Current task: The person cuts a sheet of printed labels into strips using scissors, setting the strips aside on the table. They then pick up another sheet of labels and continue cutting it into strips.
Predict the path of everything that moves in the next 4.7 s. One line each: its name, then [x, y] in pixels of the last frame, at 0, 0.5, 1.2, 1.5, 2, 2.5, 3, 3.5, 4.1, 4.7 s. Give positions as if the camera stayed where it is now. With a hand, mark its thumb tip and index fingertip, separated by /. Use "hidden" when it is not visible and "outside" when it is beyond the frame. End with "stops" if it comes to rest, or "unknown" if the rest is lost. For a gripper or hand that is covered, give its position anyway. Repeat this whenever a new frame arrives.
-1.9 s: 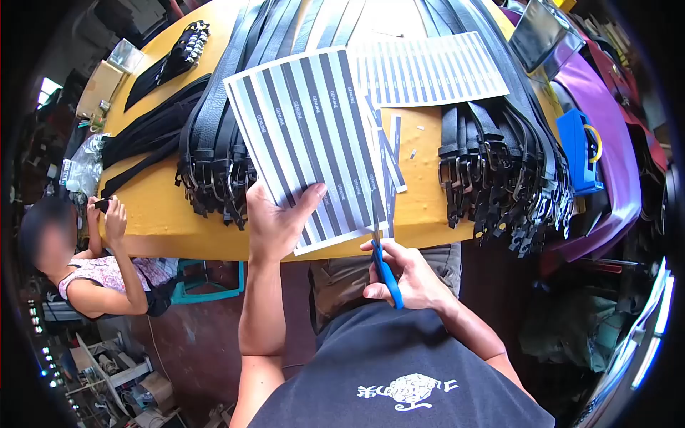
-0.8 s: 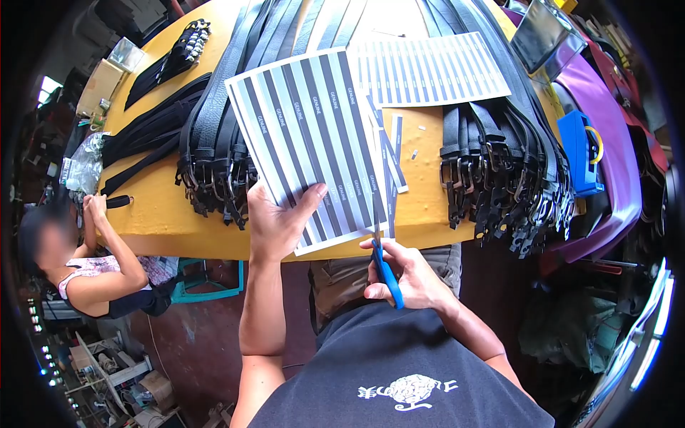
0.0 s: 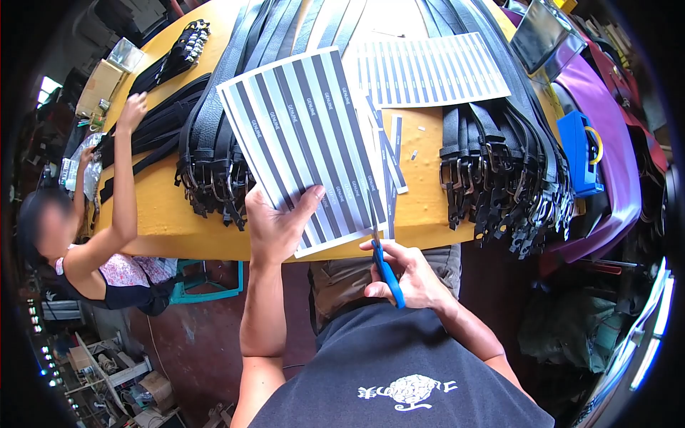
blue-handled scissors: [379, 248] [378, 246] [377, 241] [376, 240] [379, 236] [381, 233] [381, 231] [384, 230] [387, 229] [387, 225]
left hand: [317, 186]/[312, 175] [315, 186]/[310, 175] [314, 184]/[309, 174] [313, 185]/[308, 175] [322, 192]/[319, 185] [323, 191]/[321, 185] [323, 190]/[319, 183] [337, 203]/[322, 182] [343, 208]/[331, 192] [344, 206]/[334, 193]
right hand: [365, 295]/[366, 250] [365, 288]/[367, 251] [364, 283]/[366, 250] [364, 280]/[364, 248] [364, 280]/[367, 245] [366, 276]/[365, 240] [366, 274]/[366, 242] [369, 272]/[376, 230] [369, 266]/[373, 239] [369, 262]/[371, 234]

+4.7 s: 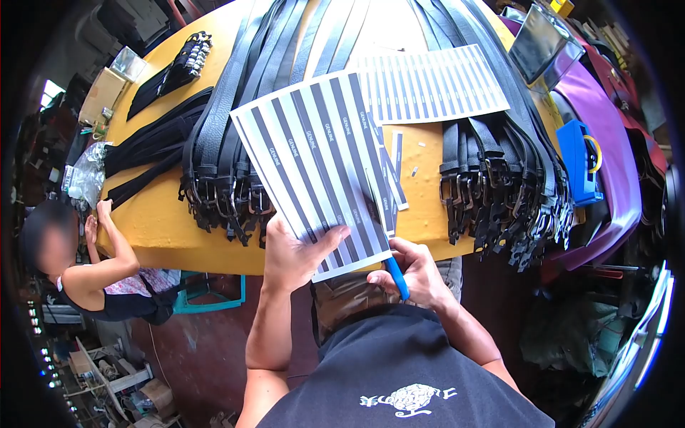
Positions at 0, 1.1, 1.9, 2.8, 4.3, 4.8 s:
striped label sheet: [319, 174] [340, 197] [339, 201] [339, 199] [341, 222] [339, 220]
left hand: [345, 227]/[336, 214] [348, 231]/[346, 222] [348, 236]/[346, 227] [349, 237]/[347, 228] [346, 226]/[345, 220] [344, 228]/[344, 220]
right hand: [369, 280]/[371, 252] [375, 278]/[376, 228] [377, 269]/[375, 231] stops

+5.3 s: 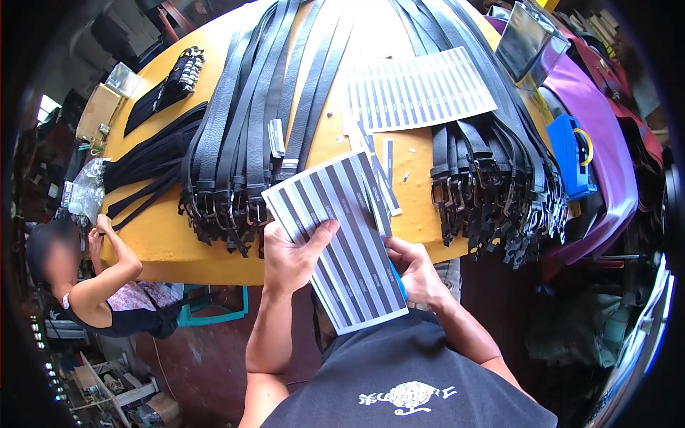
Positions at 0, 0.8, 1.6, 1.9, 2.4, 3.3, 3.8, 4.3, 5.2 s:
striped label sheet: [338, 242] hidden [340, 248] [340, 248] [346, 263] [349, 262] [347, 250] [332, 260] [345, 210]
blue-handled scissors: [386, 239] [385, 240] [385, 238] [385, 237] [383, 238] [383, 232] [382, 228] [426, 181] [430, 198]
right hand: [371, 281]/[368, 247] [370, 280]/[366, 241] [370, 275]/[368, 242] [371, 273]/[368, 242] [371, 274]/[368, 243] [369, 264]/[366, 235] [366, 250]/[366, 227] [401, 202]/[411, 178] [410, 214]/[417, 195]

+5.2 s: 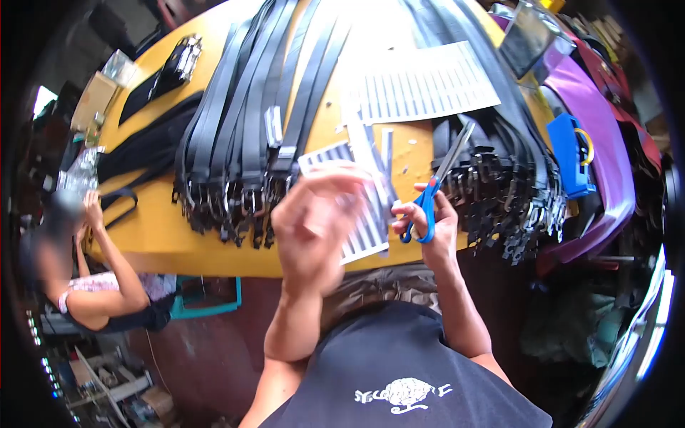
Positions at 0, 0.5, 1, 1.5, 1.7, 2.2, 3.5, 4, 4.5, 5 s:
striped label sheet: [348, 198] [348, 198] [348, 198] [343, 203] [345, 201] [320, 174] [309, 160] [306, 157] stops
blue-handled scissors: [431, 190] [421, 195] [423, 193] [420, 198] [419, 201] [422, 218] hidden [372, 258] [371, 257] [370, 253]
left hand: [365, 209]/[357, 179] outside [470, 423]/[474, 417] [327, 254]/[321, 249] [330, 236]/[322, 228] [323, 189]/[319, 177] [311, 184]/[300, 163] [311, 185]/[297, 162] [309, 186]/[293, 164] [309, 188]/[292, 166]
right hand: [411, 206]/[417, 187] [400, 207]/[408, 188] [401, 210]/[409, 190] [395, 224]/[406, 195] [396, 226]/[404, 198] [397, 255]/[400, 215] unknown

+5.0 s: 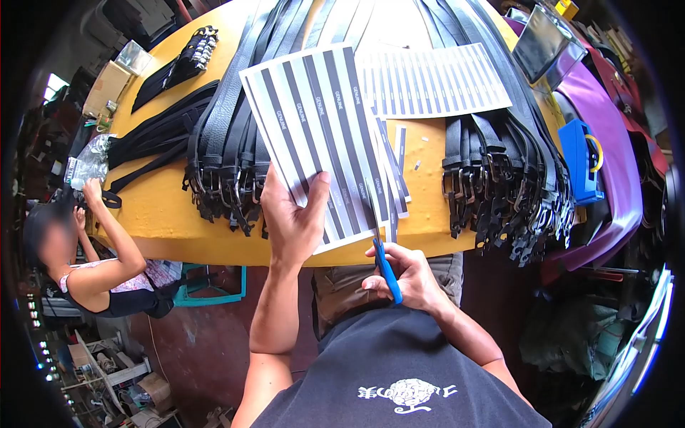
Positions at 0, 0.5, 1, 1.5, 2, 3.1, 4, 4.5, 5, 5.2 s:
striped label sheet: [317, 146] [315, 146] [314, 143] [320, 154] [316, 157] [339, 182] [338, 181] [331, 183] [347, 208] [346, 208]
blue-handled scissors: [379, 245] [378, 244] [378, 242] [378, 243] [376, 242] [388, 239] [389, 236] [385, 235] [391, 233] [391, 233]
left hand: [322, 175]/[306, 152] [320, 175]/[304, 153] [336, 178]/[310, 151] [339, 188]/[313, 159] [335, 187]/[312, 164] [361, 209]/[342, 184] [358, 211]/[339, 187] [341, 187]/[334, 177] [358, 204]/[353, 194] [357, 205]/[351, 196]
right hand: [365, 284]/[369, 258] [365, 283]/[368, 257] [367, 280]/[369, 255] [368, 283]/[381, 249] [368, 283]/[383, 250] [372, 271]/[369, 237] [375, 269]/[372, 237] [373, 273]/[371, 237] [375, 265]/[375, 229] [374, 267]/[372, 232]

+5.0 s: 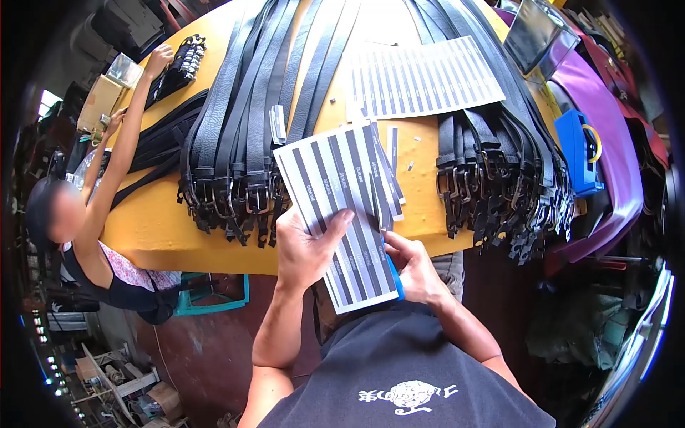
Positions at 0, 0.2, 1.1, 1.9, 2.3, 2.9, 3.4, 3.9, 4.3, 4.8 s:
striped label sheet: [338, 216] [337, 216] [337, 217] [352, 251] [350, 251] [349, 248] [349, 246] [354, 246] [348, 218] [337, 196]
blue-handled scissors: [384, 239] [384, 239] [384, 238] [386, 239] [384, 240] [384, 237] [383, 236] [383, 224] [376, 202] [371, 173]
left hand: [347, 212]/[342, 203] [346, 214]/[341, 204] [344, 213]/[341, 207] [348, 210]/[347, 200] [347, 212]/[344, 200] [347, 210]/[345, 201] [345, 209]/[345, 200] [350, 205]/[354, 199] [341, 181]/[343, 173] [325, 160]/[327, 155]
right hand: [369, 272]/[368, 235] [368, 274]/[365, 238] [369, 274]/[367, 236] [369, 276]/[368, 233] [369, 277]/[366, 237] [369, 275]/[366, 237] [369, 273]/[368, 235] [367, 253]/[367, 217] [362, 227]/[362, 195] [360, 192]/[362, 176]

